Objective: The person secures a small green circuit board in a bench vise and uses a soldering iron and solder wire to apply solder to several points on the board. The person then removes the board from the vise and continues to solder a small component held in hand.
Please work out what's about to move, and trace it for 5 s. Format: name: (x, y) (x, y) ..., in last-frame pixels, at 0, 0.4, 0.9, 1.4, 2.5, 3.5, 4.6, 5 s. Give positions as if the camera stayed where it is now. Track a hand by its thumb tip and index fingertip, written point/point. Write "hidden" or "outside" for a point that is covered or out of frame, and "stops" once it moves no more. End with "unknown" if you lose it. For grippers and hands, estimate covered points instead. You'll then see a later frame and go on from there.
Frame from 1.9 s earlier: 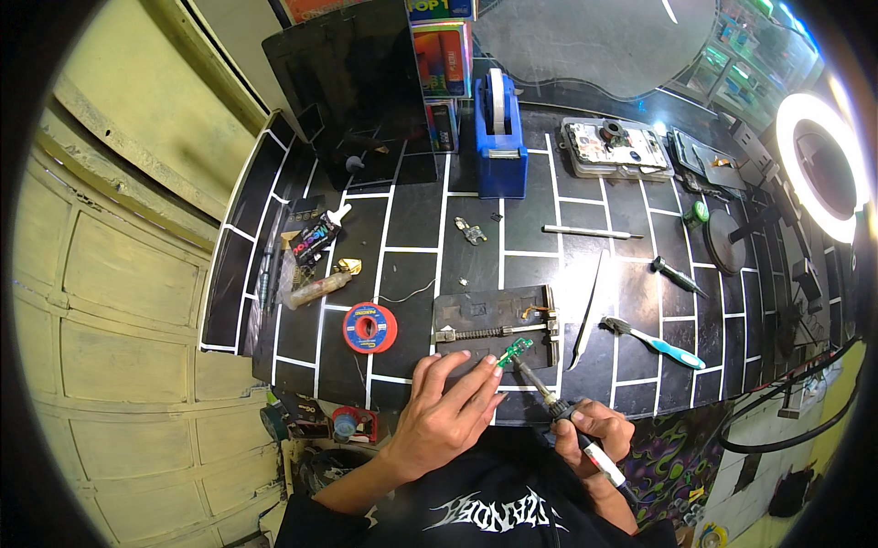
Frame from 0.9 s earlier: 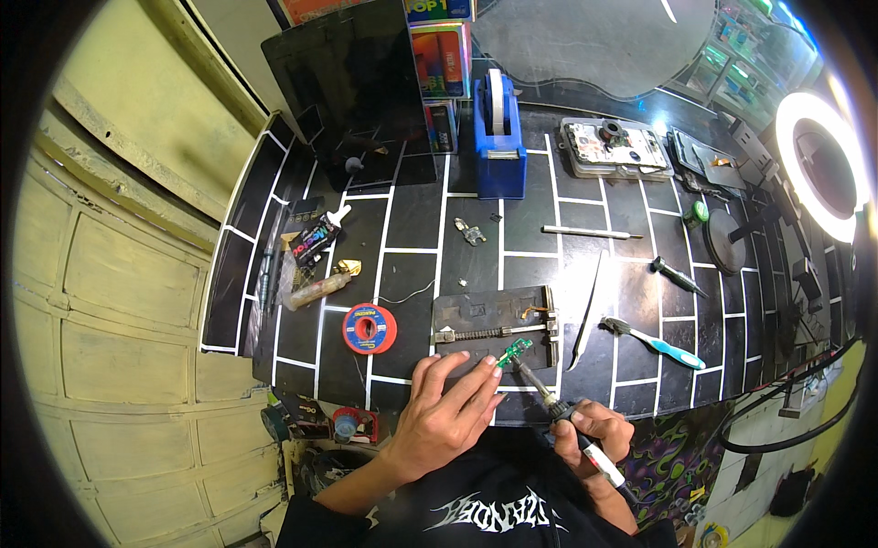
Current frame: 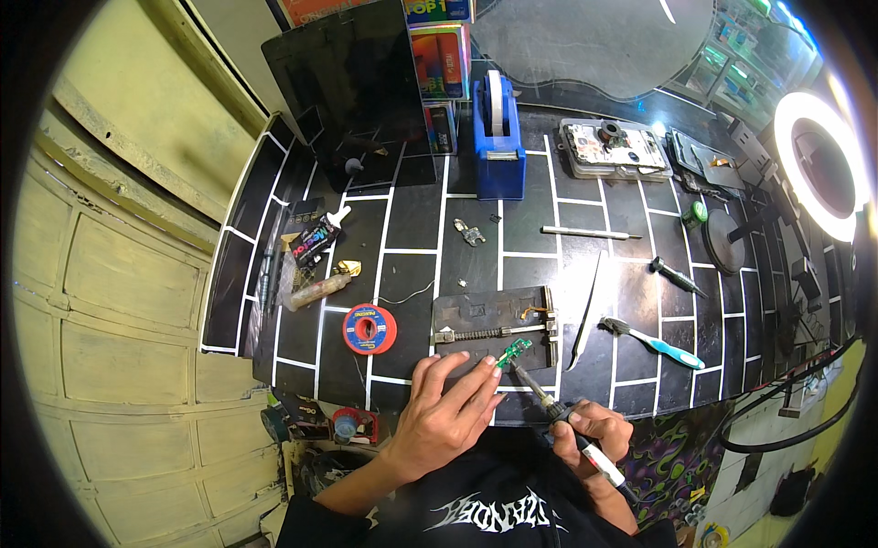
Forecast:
soldering iron: (571, 429) (574, 427) (575, 427) (575, 427) (611, 398) (596, 411) (611, 392) (606, 390)
right hand: (549, 423)/(578, 423) (551, 423)/(580, 424) (551, 423)/(580, 423) (551, 421)/(581, 422) (606, 389)/(619, 390) (569, 392)/(593, 398) (597, 373)/(606, 379) (592, 372)/(602, 384)

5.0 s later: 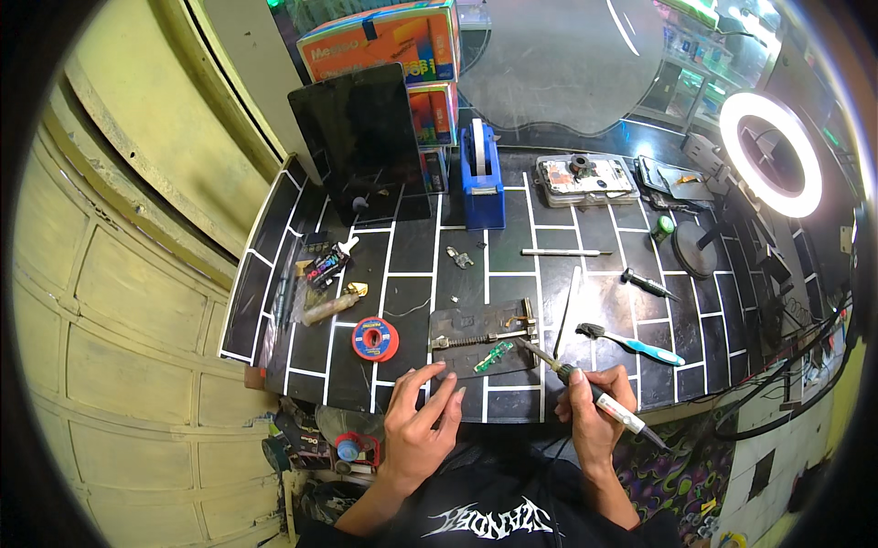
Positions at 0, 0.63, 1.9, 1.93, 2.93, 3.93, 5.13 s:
soldering iron: (589, 388) (587, 399) (780, 478) (784, 474) (795, 354) (781, 348) (679, 404)
left hand: (455, 395)/(454, 376) (456, 391)/(454, 375) (545, 429)/(562, 419) (559, 435)/(577, 425) (639, 415)/(651, 406) (641, 420)/(653, 408) (465, 386)/(461, 349)
right hand: (574, 372)/(585, 382) (568, 386)/(582, 390) (790, 477)/(775, 481) (795, 475)/(781, 479) (792, 333)/(790, 346) (778, 327)/(779, 339) (692, 402)/(684, 404)

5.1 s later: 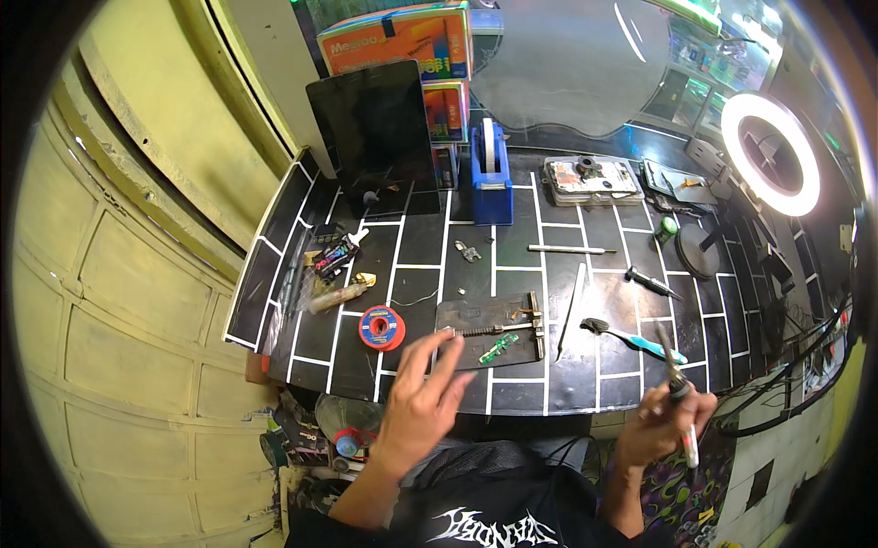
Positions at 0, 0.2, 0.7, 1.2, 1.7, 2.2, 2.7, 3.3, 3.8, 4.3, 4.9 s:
soldering iron: (680, 400) (651, 380) (647, 379) (647, 379) (640, 373) (609, 373) (612, 386) (609, 391) (604, 402) (591, 406) (606, 398)
flat metal circuit board vise: (490, 330) (490, 330) (494, 343) (511, 351) stops
tiny silver component: (461, 290) (461, 290) (461, 290) (461, 290) (463, 290) (537, 395) (560, 406) (559, 428) (557, 446) (550, 442) (549, 446)
left hand: (467, 378)/(465, 340) (453, 354)/(454, 314) (454, 358)/(448, 325) (448, 292)/(450, 282) (455, 288)/(455, 283) (524, 396)/(526, 383) (556, 407)/(553, 398) (559, 418)/(547, 416) (554, 423)/(550, 424) (543, 423)/(545, 423) (556, 435)/(540, 437)
right hand: (694, 398)/(685, 401) (658, 372)/(661, 380) (654, 371)/(655, 380) (653, 367)/(653, 377) (641, 360)/(643, 366) (574, 398)/(592, 381) (556, 417)/(594, 416) (557, 455)/(596, 428) (549, 464)/(592, 443) (540, 456)/(574, 446) (554, 458)/(587, 441)

